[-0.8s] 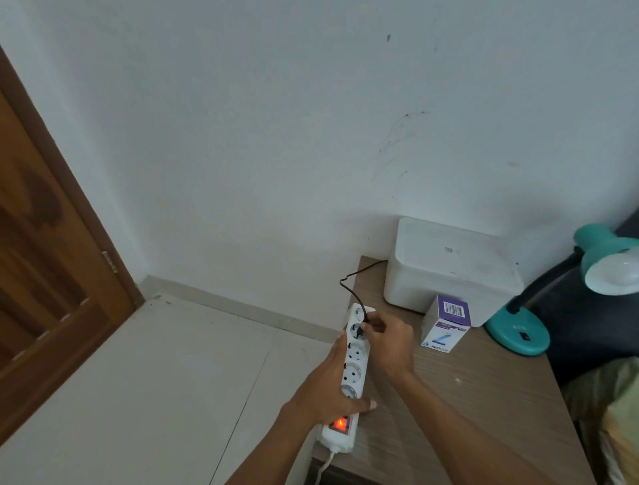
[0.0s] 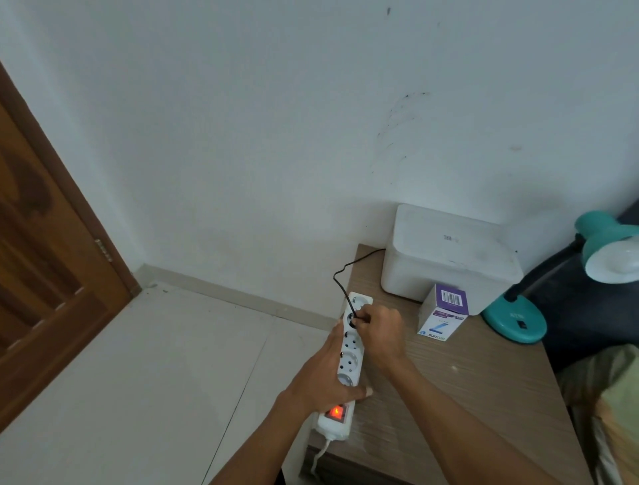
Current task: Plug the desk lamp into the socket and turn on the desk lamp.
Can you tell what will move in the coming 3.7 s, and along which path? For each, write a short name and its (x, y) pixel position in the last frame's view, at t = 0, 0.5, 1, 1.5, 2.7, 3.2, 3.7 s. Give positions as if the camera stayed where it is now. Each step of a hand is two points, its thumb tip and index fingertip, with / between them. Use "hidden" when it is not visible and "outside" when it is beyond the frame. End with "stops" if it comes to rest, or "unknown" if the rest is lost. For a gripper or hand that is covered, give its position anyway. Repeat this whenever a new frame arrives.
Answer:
left hand: (374, 391)/(352, 327) (375, 389)/(341, 316) (464, 401)/(453, 354) (531, 354)/(515, 321) (515, 341)/(506, 318) (513, 340)/(506, 317) (520, 338)/(506, 319)
right hand: (357, 319)/(355, 323) (370, 321)/(367, 324) (483, 392)/(488, 376) (546, 352)/(556, 335) (521, 344)/(527, 325) (520, 343)/(527, 323) (518, 340)/(525, 324)

